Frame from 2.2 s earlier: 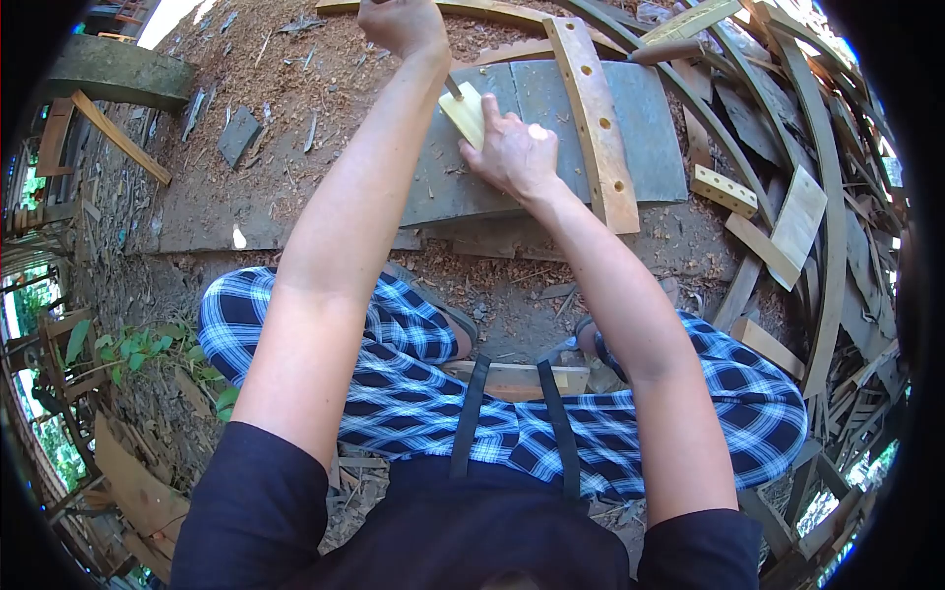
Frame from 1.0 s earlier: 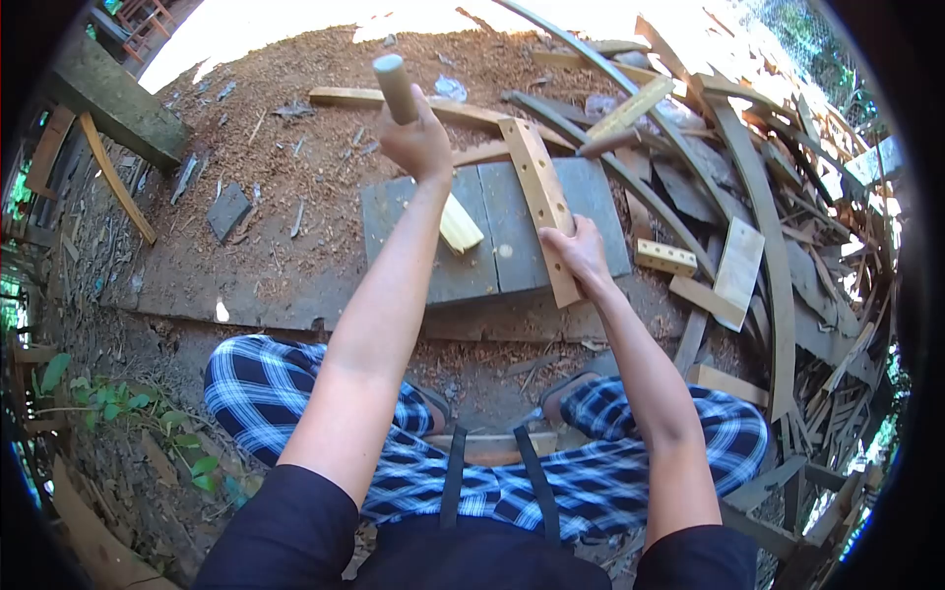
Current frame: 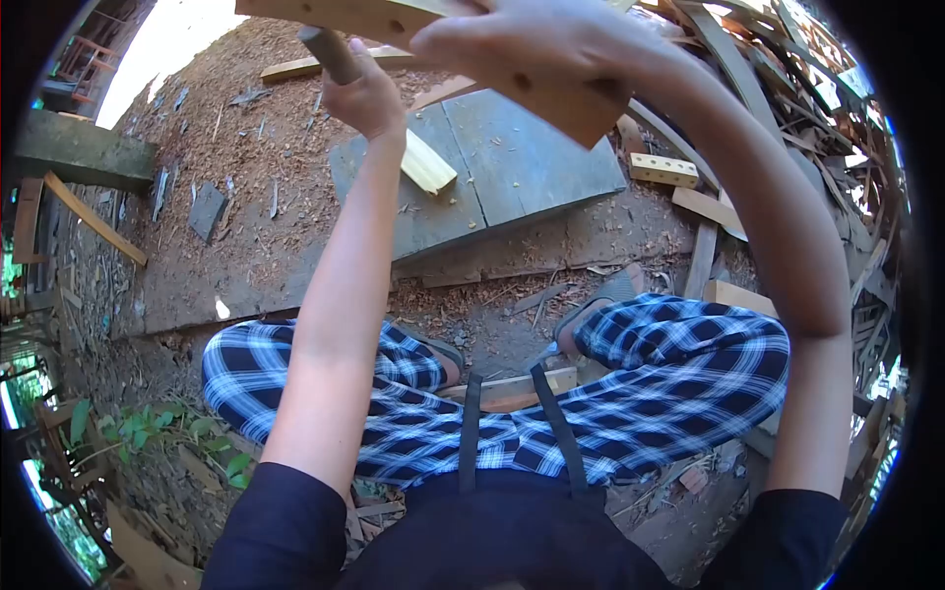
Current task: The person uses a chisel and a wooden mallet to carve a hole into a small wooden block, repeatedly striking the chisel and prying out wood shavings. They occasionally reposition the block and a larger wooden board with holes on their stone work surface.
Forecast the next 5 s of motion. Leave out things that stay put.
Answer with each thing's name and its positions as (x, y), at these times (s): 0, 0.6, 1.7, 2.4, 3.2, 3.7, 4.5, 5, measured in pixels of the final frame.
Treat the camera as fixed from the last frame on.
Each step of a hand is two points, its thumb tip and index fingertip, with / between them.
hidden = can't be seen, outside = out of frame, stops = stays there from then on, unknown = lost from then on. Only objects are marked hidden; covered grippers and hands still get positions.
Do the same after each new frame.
wooden-handled chisel: (343, 66) (334, 62) (247, 47) (322, 70) (340, 61) (314, 76) (334, 67) (345, 71)
long curved wooden board with holes: (443, 37) (514, 131) (518, 134) (518, 134) (518, 134) (518, 134) (512, 117) (390, 13)
left hand: (360, 39)/(363, 51) (355, 37)/(360, 53) (275, 18)/(272, 52) (345, 37)/(343, 71) (364, 41)/(362, 65) (336, 53)/(336, 77) (353, 46)/(359, 72) (364, 52)/(370, 76)
right hand: (450, 29)/outside (468, 153)/(493, 95) (435, 179)/(425, 141) (445, 170)/(412, 133) (447, 164)/(411, 137) (443, 169)/(413, 134) (519, 151)/(540, 125) (397, 34)/outside

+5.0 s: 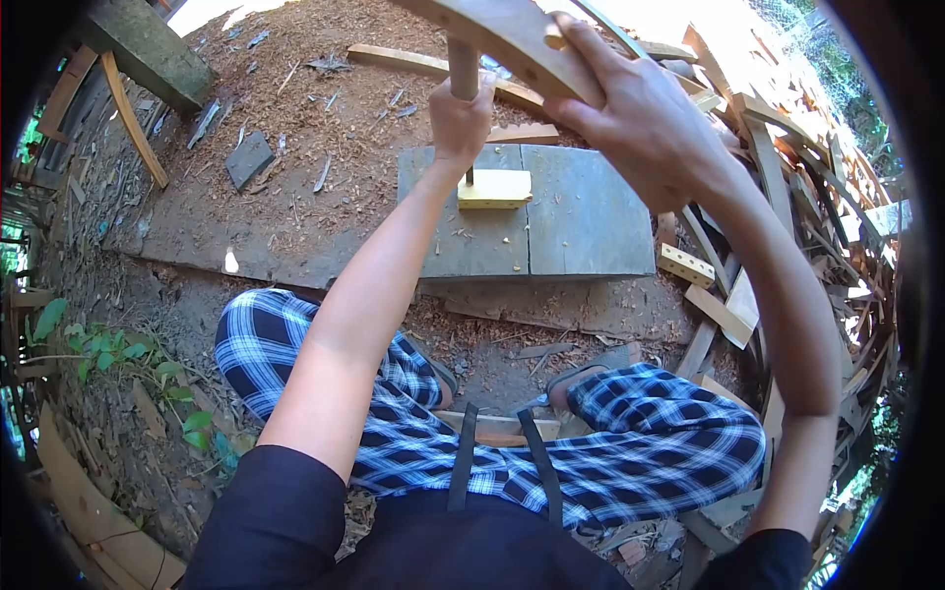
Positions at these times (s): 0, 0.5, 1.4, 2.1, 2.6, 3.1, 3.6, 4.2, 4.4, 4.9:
wooden-handled chisel: (465, 86) (468, 87) (434, 65) (351, 113) (362, 92) (397, 87) (423, 79) (463, 99) (464, 101) (477, 104)
small pale wooden block: (495, 189) (495, 189) (487, 188) (493, 190) (477, 197) (465, 202) (475, 202) (450, 201) stops
long curved wooden board with holes: (543, 59) (551, 72) (592, 199) (592, 199) (592, 199) (592, 199) (592, 199) (583, 183) (589, 195) (688, 83)
left hand: (489, 77)/(486, 101) (500, 75)/(494, 96) (463, 66)/(451, 80) (367, 90)/(378, 108) (383, 73)/(384, 91) (421, 68)/(415, 91) (432, 58)/(435, 77) (480, 74)/(479, 93) (480, 78)/(478, 96) (493, 78)/(488, 90)
right hand: (560, 89)/(572, 26) (577, 117)/(575, 47) (481, 206)/(491, 168) (455, 202)/(511, 170) (485, 224)/(471, 156) (478, 218)/(474, 169) (475, 217)/(474, 169) (559, 215)/(591, 166) (590, 233)/(624, 205) (665, 57)/(659, 31)

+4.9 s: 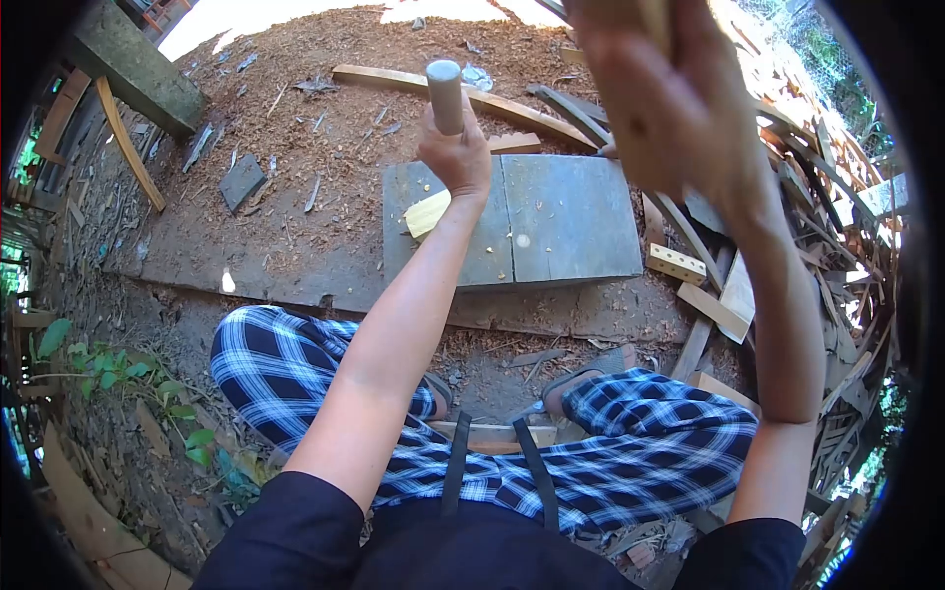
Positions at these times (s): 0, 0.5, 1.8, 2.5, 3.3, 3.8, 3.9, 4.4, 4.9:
wooden-handled chisel: (449, 118) (455, 126) (437, 109) (420, 79) (422, 73) (436, 80) (448, 81) (462, 90) (464, 97)
small pale wooden block: (428, 215) (428, 215) (491, 186) (474, 205) (467, 205) (467, 205) (466, 205) (475, 211) (475, 211)
long curved wooden board with holes: (638, 74) (514, 103) (561, 200) (561, 200) (561, 200) (561, 200) (561, 200) (566, 182) (561, 99)
left hand: (463, 92)/(459, 104) (469, 95)/(467, 110) (456, 85)/(465, 104) (446, 76)/(438, 87) (452, 64)/(436, 95) (462, 67)/(449, 96) (483, 76)/(467, 97) (486, 80)/(484, 103) (497, 97)/(491, 122)
right hand: (596, 49)/(595, 25) (548, 156)/(545, 66) (448, 226)/(497, 177) (451, 232)/(498, 177) (455, 237)/(483, 173) (456, 238)/(484, 173) (453, 232)/(484, 173) (566, 200)/(580, 196) (567, 126)/(585, 70)

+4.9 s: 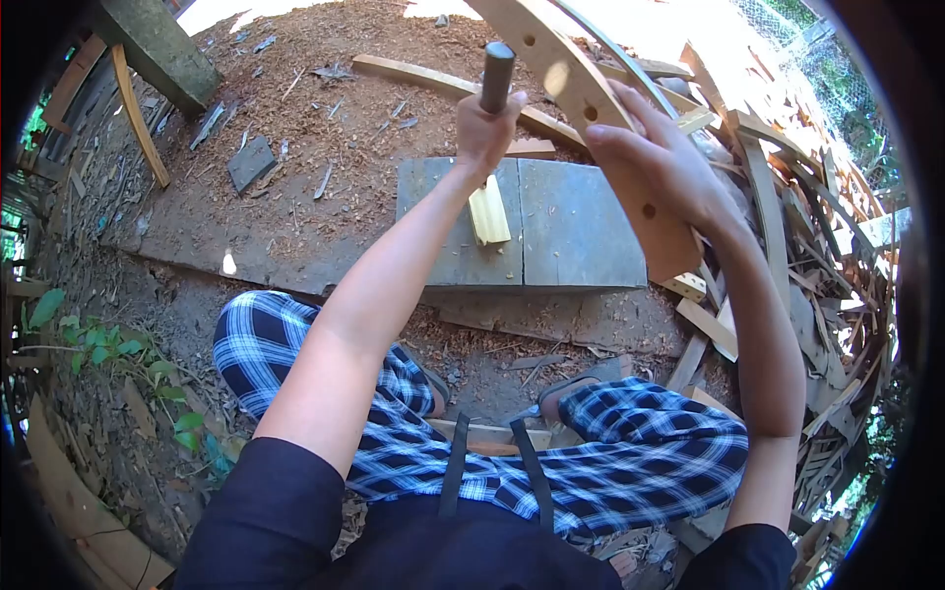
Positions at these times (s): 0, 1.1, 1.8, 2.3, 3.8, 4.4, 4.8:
wooden-handled chisel: (493, 97) (508, 99) (414, 104) (343, 103) (500, 97) (529, 113) (529, 118)
small pale wooden block: (489, 212) (489, 212) (485, 207) (495, 207) (505, 192) (503, 206) (503, 206)
long curved wooden board with holes: (594, 111) (576, 203) (576, 203) (576, 203) (576, 203) (597, 159) (596, 102)
left hand: (526, 101)/(517, 125) (538, 99)/(531, 121) (439, 98)/(430, 110) (368, 90)/(364, 109) (531, 93)/(515, 120) (557, 116)/(549, 131) (555, 121)/(548, 135)
right hand: (601, 138)/(618, 86) (490, 214)/(531, 174) (479, 230)/(506, 196) (514, 199)/(482, 171) (525, 200)/(507, 166) (595, 177)/(599, 169) (605, 131)/(628, 64)

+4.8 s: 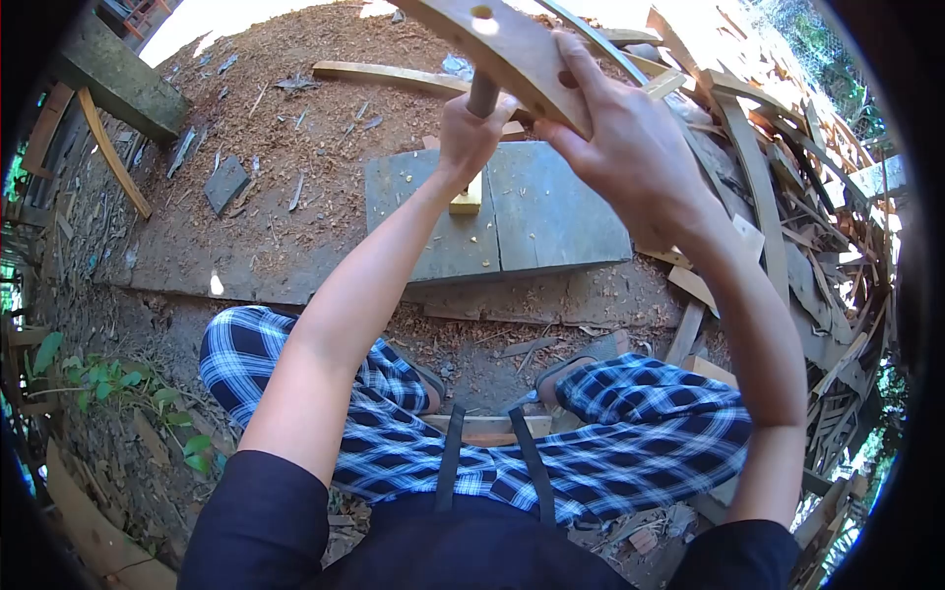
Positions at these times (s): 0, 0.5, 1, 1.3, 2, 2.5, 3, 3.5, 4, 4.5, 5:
wooden-handled chisel: (481, 102) (487, 107) (440, 103) (461, 95) (310, 146) (370, 87) (374, 88) (391, 90) (437, 91) stops
long curved wooden board with holes: (534, 74) (577, 86) (557, 177) (569, 194) (569, 194) (569, 194) (569, 194) (569, 194) (567, 199) (517, 43) (521, 67)
left hand: (509, 100)/(504, 116) (518, 102)/(507, 124) (484, 105)/(453, 125) (505, 108)/(479, 127) (326, 125)/(337, 135) (390, 72)/(396, 87) (398, 70)/(397, 88) (408, 70)/(412, 87) (456, 69)/(456, 87) (463, 74)/(462, 92) (466, 83)/(463, 98)
right hand: (547, 102)/(567, 28) (594, 111)/(605, 34) (556, 213)/(573, 159) (480, 216)/(461, 173) (468, 209)/(485, 162) (456, 221)/(480, 172) (458, 220)/(479, 172) (455, 221)/(478, 174) (559, 208)/(587, 186) outside (528, 77)/outside

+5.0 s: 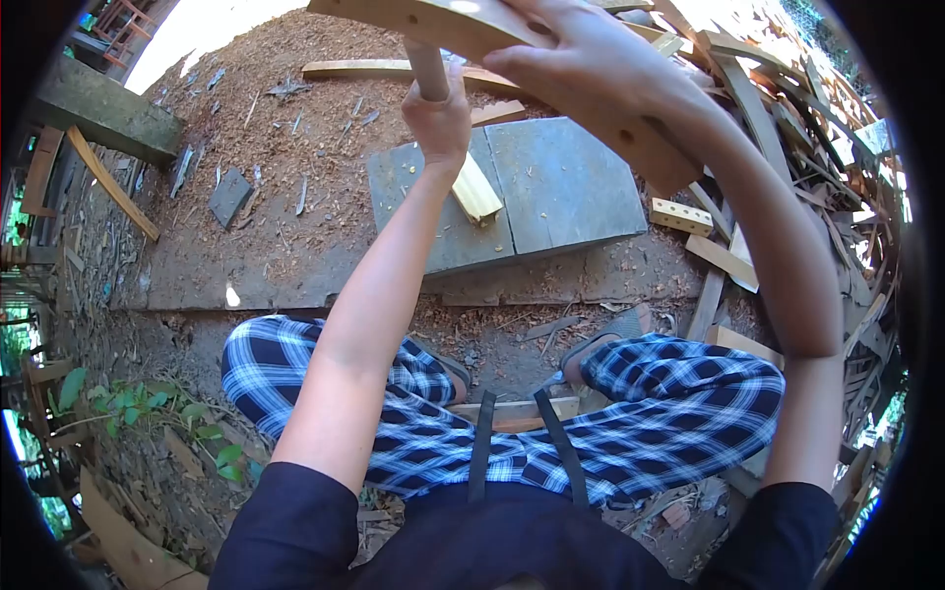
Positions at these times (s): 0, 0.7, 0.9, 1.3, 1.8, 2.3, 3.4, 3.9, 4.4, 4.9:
wooden-handled chisel: (433, 86) (424, 80) (400, 73) (362, 92) (317, 176) (317, 158) (424, 151) (430, 158) (395, 91) (433, 163)
long curved wooden board with holes: (509, 47) (555, 173) stops
left hand: (458, 69)/(457, 84) (452, 67)/(447, 84) (421, 57)/(418, 79) (389, 82)/(382, 96) (326, 152)/(340, 161) (323, 137)/(340, 147) (386, 67)/(382, 92) (393, 68)/(395, 91) (408, 67)/(408, 89) (377, 77)/(389, 104)
right hand: (517, 58)/outside (445, 205)/(480, 160) (452, 210)/(479, 161) (452, 208)/(478, 161) (459, 197)/(477, 149) outside (501, 182)/(474, 151) (502, 181)/(474, 151) (507, 182)/(478, 148) (482, 163)/(476, 150)

